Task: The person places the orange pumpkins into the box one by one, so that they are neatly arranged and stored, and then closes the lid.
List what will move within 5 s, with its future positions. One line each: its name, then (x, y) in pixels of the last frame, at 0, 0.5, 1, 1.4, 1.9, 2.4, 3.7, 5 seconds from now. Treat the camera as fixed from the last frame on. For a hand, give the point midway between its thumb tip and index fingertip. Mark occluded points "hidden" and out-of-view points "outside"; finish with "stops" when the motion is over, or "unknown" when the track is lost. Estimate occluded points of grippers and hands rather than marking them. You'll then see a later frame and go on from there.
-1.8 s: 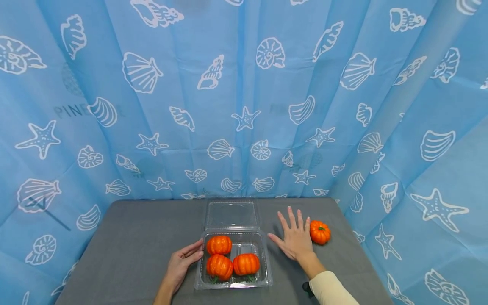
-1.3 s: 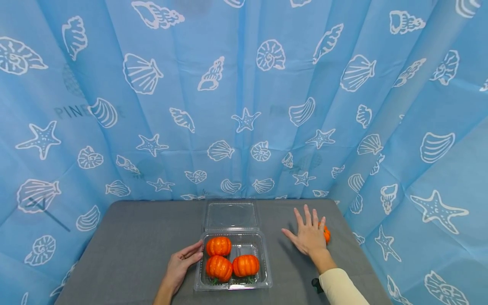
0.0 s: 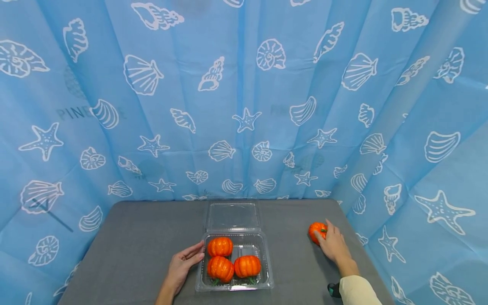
small orange pumpkin: (318, 232) (318, 233) (316, 233) (311, 230) (305, 224) (299, 219) (275, 219) (250, 237)
right hand: (326, 226) (326, 228) (322, 230) (317, 225) (310, 219) (307, 212) (280, 216) (256, 238)

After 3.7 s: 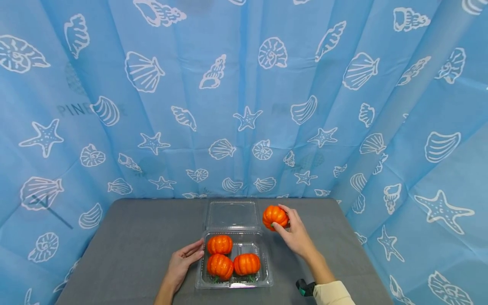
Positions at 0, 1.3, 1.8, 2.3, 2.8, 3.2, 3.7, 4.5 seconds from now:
small orange pumpkin: (275, 218) (250, 236) (246, 240) stops
right hand: (280, 215) (256, 237) (253, 240) (253, 239) (257, 234) (264, 226) stops

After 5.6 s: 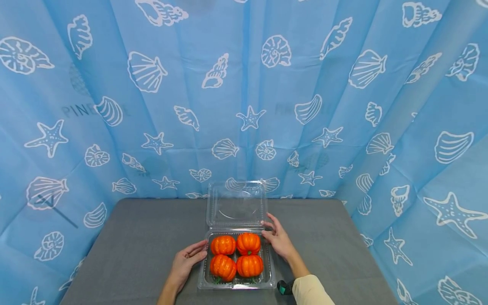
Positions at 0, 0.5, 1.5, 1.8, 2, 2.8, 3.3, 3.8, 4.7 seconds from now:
clear plastic clamshell box: (236, 251) (237, 252) (236, 252) (236, 253) (236, 253) (236, 256) (236, 258) (237, 257) (238, 238)
right hand: (269, 222) (270, 221) (273, 222) (274, 225) (274, 228) (274, 241) (274, 243) (275, 244) (274, 233)

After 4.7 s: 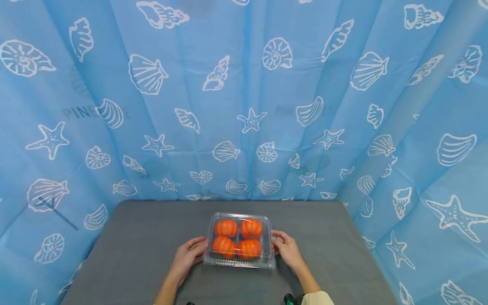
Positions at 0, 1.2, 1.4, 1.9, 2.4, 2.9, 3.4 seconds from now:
clear plastic clamshell box: (239, 241) (240, 234) (240, 232) stops
left hand: (211, 241) (218, 257) (218, 254) stops
right hand: (275, 236) (276, 256) (275, 253) stops

